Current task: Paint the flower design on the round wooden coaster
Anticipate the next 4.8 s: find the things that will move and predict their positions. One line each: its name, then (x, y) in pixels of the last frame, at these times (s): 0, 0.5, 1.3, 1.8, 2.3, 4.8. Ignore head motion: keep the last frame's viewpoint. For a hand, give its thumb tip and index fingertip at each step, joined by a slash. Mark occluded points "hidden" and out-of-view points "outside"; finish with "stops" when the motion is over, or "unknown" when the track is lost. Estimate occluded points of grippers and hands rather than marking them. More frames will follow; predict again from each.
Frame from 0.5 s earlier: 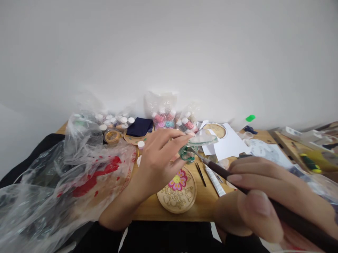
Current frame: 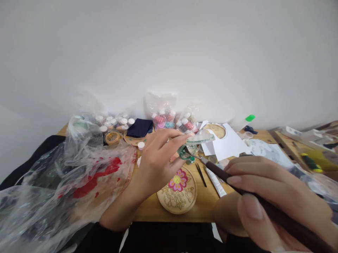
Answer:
palette knife with dark wooden handle: (248, 195) (247, 185) (249, 181) (244, 176) (239, 172) (226, 158)
left hand: (176, 151)/(190, 140) (176, 151)/(190, 139) (177, 149)/(192, 139) (179, 151)/(191, 143) (180, 148)/(190, 138) (184, 155)/(185, 148)
right hand: (242, 187)/(228, 187) (237, 178)/(229, 175) (237, 174)/(236, 173) unknown

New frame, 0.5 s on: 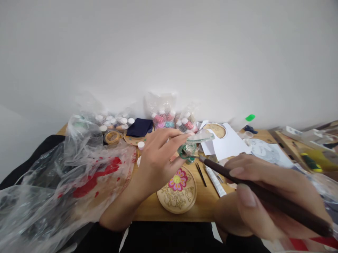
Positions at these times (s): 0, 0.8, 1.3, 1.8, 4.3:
palette knife with dark wooden handle: (248, 186) (250, 182) (245, 177) (240, 172) (227, 158)
left hand: (176, 151)/(191, 139) (177, 149)/(193, 139) (179, 151)/(191, 143) (180, 147)/(190, 138) (185, 155)/(185, 148)
right hand: (238, 179)/(230, 176) (238, 174)/(237, 174) unknown

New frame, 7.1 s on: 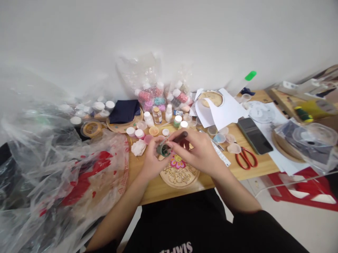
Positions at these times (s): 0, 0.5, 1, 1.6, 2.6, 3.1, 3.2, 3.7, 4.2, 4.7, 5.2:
palette knife with dark wooden handle: (177, 140) (155, 132) (137, 132) (135, 121) (125, 125) (132, 127) (136, 127) (120, 129) (118, 133) (117, 129) (114, 130)
small clear cup of green paint: (164, 149) (160, 154) (148, 157) (145, 146) (135, 144) (140, 146) (142, 147) (133, 147) (130, 151) (129, 149) (127, 150)
empty clear plastic cup with lid: hidden hidden hidden hidden hidden (185, 111) (174, 117) (142, 130) (139, 130) (139, 131) (135, 134)
left hand: (174, 153)/(164, 141) (158, 146)/(164, 141) (145, 142)/(149, 145) (142, 132)/(144, 137) (133, 132)/(135, 134) (140, 134)/(140, 137) (142, 134)/(142, 138) (130, 133)/(131, 138) (128, 137)/(128, 144) (126, 133)/(127, 141) (124, 131)/(124, 141)
right hand: (168, 144)/(169, 143) (148, 138)/(161, 139) (126, 136)/(138, 135) (174, 104)/(181, 112) (185, 119)/(184, 114) (187, 113)/(185, 107) (173, 122)/(171, 114) (131, 142)/(132, 128) (130, 146)/(130, 130) (142, 133)/(125, 131) (140, 133)/(128, 130)

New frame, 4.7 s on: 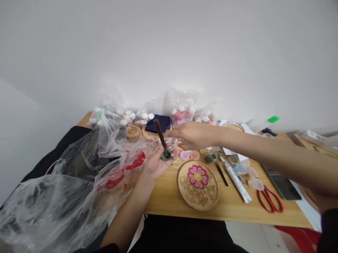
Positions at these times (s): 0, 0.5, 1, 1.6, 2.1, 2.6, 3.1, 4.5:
palette knife with dark wooden handle: (161, 136) (159, 137) (162, 139) (165, 139) (166, 141) (167, 144) (168, 146) (160, 144)
small clear cup of green paint: (166, 155) (164, 155) (166, 157) (168, 158) (169, 158) (169, 160) (170, 161) (166, 159)
empty clear plastic cup with lid: (173, 142) (170, 144) (172, 145) (174, 146) (175, 146) (177, 147) (179, 148) (172, 145)
left hand: (166, 141)/(167, 148) (165, 140)/(165, 147) (168, 142)/(166, 149) (169, 144)/(167, 150) (171, 144)/(169, 151) (172, 150)/(169, 154) (171, 155)/(170, 156) (167, 148)/(166, 154)
right hand: (180, 145)/(166, 140) (179, 144)/(169, 139) (182, 148)/(172, 143) (184, 148)/(173, 143) (184, 145)/(175, 145) (183, 149)/(174, 142) (177, 140)/(176, 144) (174, 149)/(170, 141)

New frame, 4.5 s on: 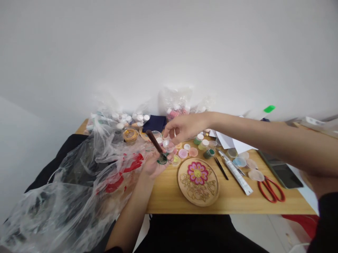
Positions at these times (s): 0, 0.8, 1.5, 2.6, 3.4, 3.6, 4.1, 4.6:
palette knife with dark wooden handle: (156, 144) (156, 144) (158, 143) (161, 139) (160, 139) (160, 139) (157, 136) (160, 135)
small clear cup of green paint: (162, 159) (163, 159) (164, 158) (165, 155) stops
empty clear plastic cup with lid: (167, 144) (168, 144) (170, 143) (211, 132) (209, 135) (209, 135) hidden hidden
left hand: (163, 148)/(163, 153) (164, 144)/(164, 153) (165, 146)/(165, 152) (167, 143)/(165, 149) (167, 144)/(166, 148) (167, 145)/(165, 148) (164, 143)/(165, 146) (166, 145)/(166, 145)
right hand: (169, 148)/(166, 141) (175, 149)/(169, 143) (177, 147)/(171, 143) (214, 135)/(210, 130) (204, 137)/(206, 137) (204, 138)/(205, 136) (236, 141)/(235, 138) (258, 148)/(256, 145)

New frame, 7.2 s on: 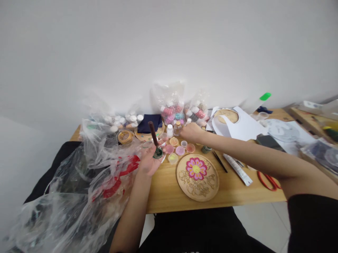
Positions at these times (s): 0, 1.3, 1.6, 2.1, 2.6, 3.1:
clear plastic dropper: hidden (232, 166) (237, 181) (252, 158) (230, 124) (227, 121)
right hand: (182, 134)/(183, 136) (236, 177)/(239, 180) (241, 187)/(249, 190) (263, 174)/(263, 174) (232, 128)/(232, 127) (227, 124)/(228, 125)

